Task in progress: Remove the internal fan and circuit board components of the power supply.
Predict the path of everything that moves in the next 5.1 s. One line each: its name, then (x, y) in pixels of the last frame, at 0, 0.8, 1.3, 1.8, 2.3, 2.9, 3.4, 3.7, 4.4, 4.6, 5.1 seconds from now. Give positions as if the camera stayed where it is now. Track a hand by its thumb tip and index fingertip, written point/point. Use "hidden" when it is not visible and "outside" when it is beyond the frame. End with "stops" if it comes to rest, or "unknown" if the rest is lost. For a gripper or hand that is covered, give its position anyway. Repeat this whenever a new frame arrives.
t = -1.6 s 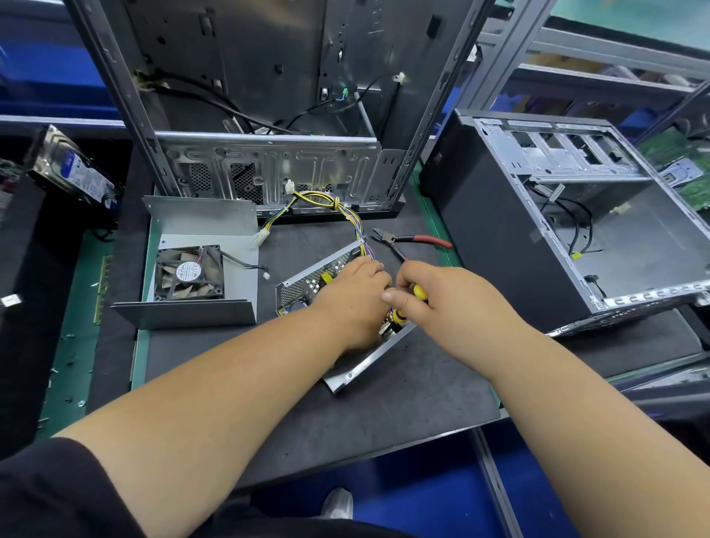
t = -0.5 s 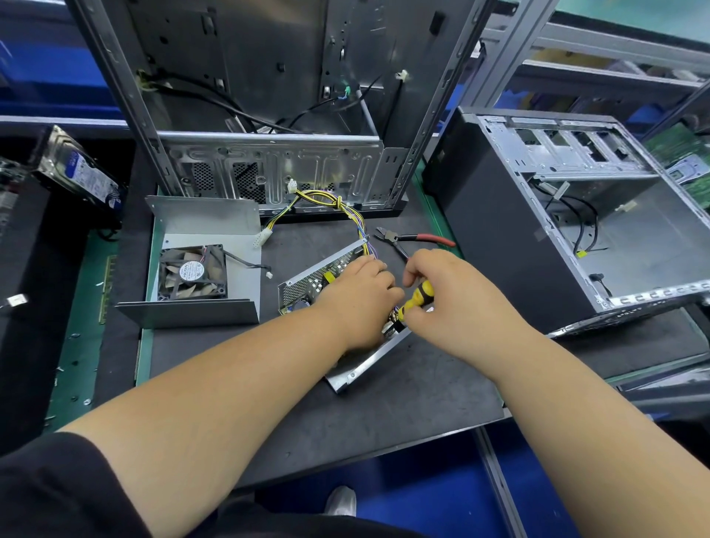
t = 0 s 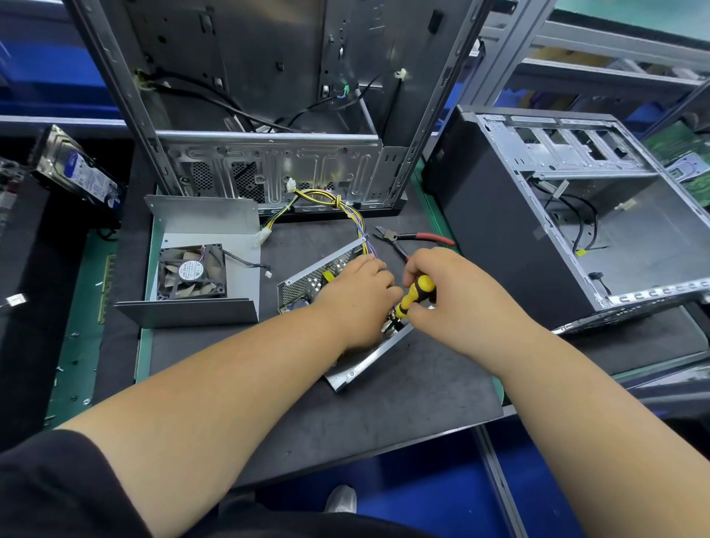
yellow and black screwdriver: (410, 298) (425, 293) (463, 253) (407, 240) (414, 285) (408, 286) (348, 218) (146, 249) (144, 277) (232, 266) (323, 268)
open power supply with circuit board and wires: (346, 314) (348, 316) (365, 325) (360, 315) (355, 316) (352, 311) (337, 322) stops
left hand: (382, 314)/(395, 295) (385, 328)/(410, 285) (388, 286)/(386, 283) (238, 295)/(250, 295) (277, 328)/(288, 322) (272, 294)/(281, 289) (127, 268)/(137, 272) (15, 355)/(15, 350) outside (44, 311)/(52, 304) (237, 306)/(239, 287)
right hand: (410, 302)/(408, 287) (424, 285)/(435, 281) (468, 236)/(480, 244) (426, 239)/(420, 239) (396, 304)/(412, 308) (394, 311)/(413, 305) (350, 246)/(357, 243) (155, 280)/(171, 260) (152, 264)/(160, 270) (246, 233)/(270, 267) (309, 258)/(320, 270)

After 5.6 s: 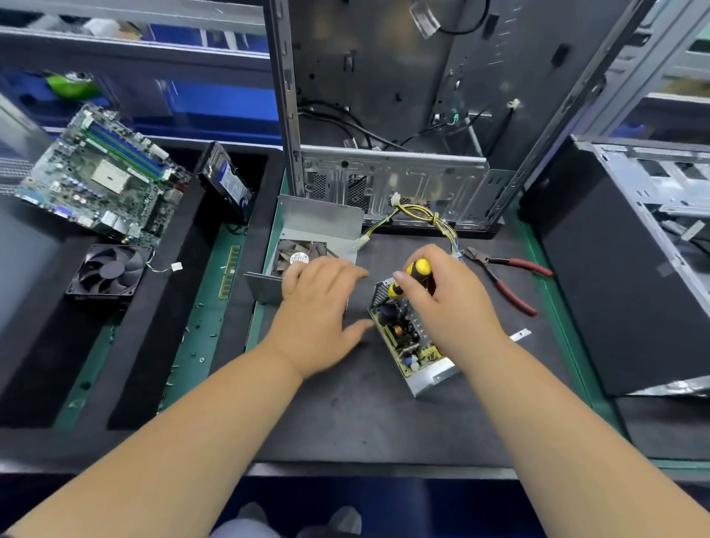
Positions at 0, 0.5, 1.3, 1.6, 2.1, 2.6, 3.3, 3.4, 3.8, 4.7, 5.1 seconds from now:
yellow and black screwdriver: (404, 282) (425, 281) (459, 318) (456, 319) (454, 317) (450, 318) (453, 318) (453, 320) (460, 307) (447, 321) (452, 315)
open power supply with circuit board and wires: (425, 331) (434, 336) (481, 345) stops
left hand: (369, 326)/(362, 280) (375, 297)/(365, 310) (425, 349)/(427, 323) (429, 354)/(429, 327) (424, 345)/(425, 324) (424, 350)/(426, 324) (426, 351)/(426, 322) stops
right hand: (397, 273)/(408, 277) (417, 266)/(431, 273) (457, 301)/(468, 311) (451, 305)/(464, 314) (451, 306)/(457, 307) (441, 298)/(457, 301) (442, 297)/(470, 297) (443, 305)/(466, 302) (438, 308)/(450, 301) (432, 298)/(458, 296) (436, 297)/(456, 296)

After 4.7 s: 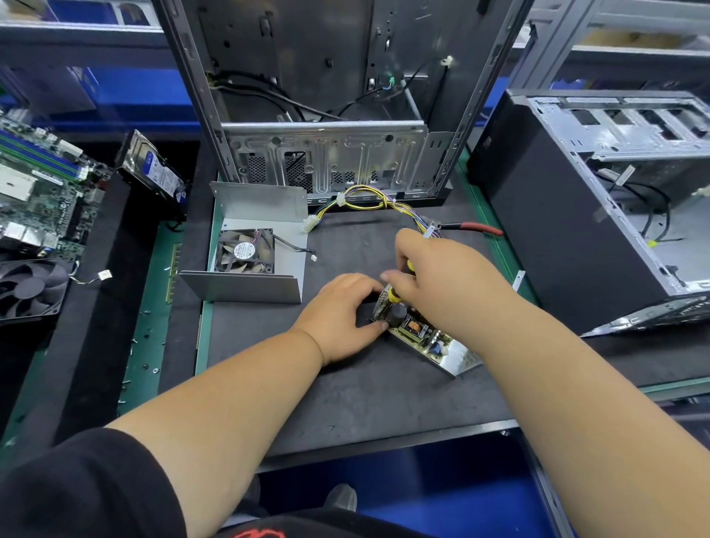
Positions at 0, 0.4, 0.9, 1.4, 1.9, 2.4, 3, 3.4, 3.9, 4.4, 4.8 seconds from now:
right hand: (380, 269)/(406, 264) (383, 268)/(404, 264) (396, 270)/(407, 270) (391, 276)/(407, 272) (399, 278)/(401, 278) (401, 287)/(397, 283) (387, 275)/(406, 277) (405, 281)/(402, 274) (405, 278)/(404, 270) (405, 276)/(401, 268) (400, 273)/(401, 261)

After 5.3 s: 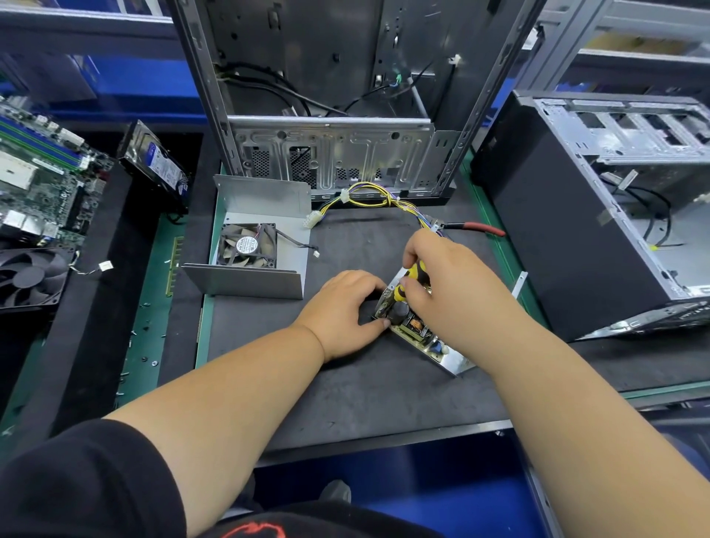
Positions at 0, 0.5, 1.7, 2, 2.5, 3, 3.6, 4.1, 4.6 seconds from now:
left hand: (386, 320)/(384, 295) (385, 322)/(384, 294) (372, 314)/(381, 293) stops
right hand: (408, 276)/(408, 266) (402, 274)/(410, 266) (396, 278)/(400, 275) (386, 251)/(410, 262) (398, 255)/(409, 266) (395, 258)/(412, 277) (410, 280)/(411, 270) (410, 290)/(408, 271) (409, 293)/(402, 279)

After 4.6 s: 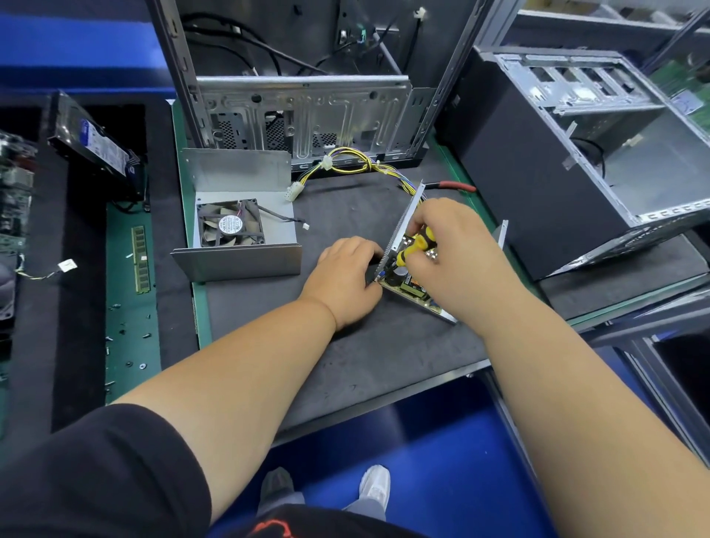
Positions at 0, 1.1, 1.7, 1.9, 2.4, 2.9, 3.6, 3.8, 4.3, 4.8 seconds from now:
yellow and black screwdriver: (413, 249) (415, 256) (426, 260) (423, 262) (429, 262) (451, 267) (475, 252) (479, 249) (477, 244) (504, 221)
left hand: (374, 281)/(377, 259) (375, 281)/(379, 259) (377, 280)/(379, 257) (377, 278)/(378, 257) (379, 278)/(378, 258) (369, 287)/(373, 284) (351, 298)/(366, 292) (350, 296)/(369, 293) (353, 289)/(369, 284) (349, 286)/(357, 303)
right hand: (419, 249)/(412, 237) (412, 257)/(418, 243) (427, 254)/(431, 256) (423, 258)/(429, 259) (433, 254)/(437, 256) (454, 260)/(460, 263) (473, 247)/(479, 248) (477, 241)/(483, 242) (474, 238)/(480, 239) (526, 200)/(526, 214)

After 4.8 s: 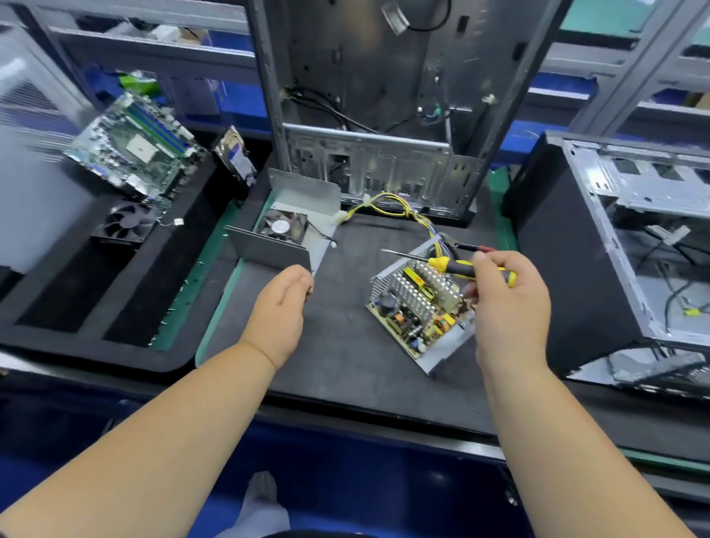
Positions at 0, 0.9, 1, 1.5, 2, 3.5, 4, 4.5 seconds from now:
yellow and black screwdriver: (450, 266) (260, 198) (253, 197) (374, 203) (466, 253) (496, 251) (487, 266) (463, 285)
open power supply with circuit board and wires: (426, 307) (426, 307) (426, 307) (426, 307) (412, 298) (383, 290) (385, 291) (381, 299)
left hand: (305, 284)/(304, 298) (129, 277)/(132, 283) (128, 268)/(132, 274) (202, 234)/(208, 231) (371, 261)/(370, 261) (440, 272)/(436, 247) (445, 257)/(438, 256) (416, 259)/(428, 245)
right hand: (479, 253)/(471, 265) (278, 181)/(277, 191) (274, 182)/(267, 190) (394, 205)/(384, 209) (485, 257)/(479, 258) (497, 237)/(501, 250) (491, 239)/(489, 245) (427, 255)/(446, 243)

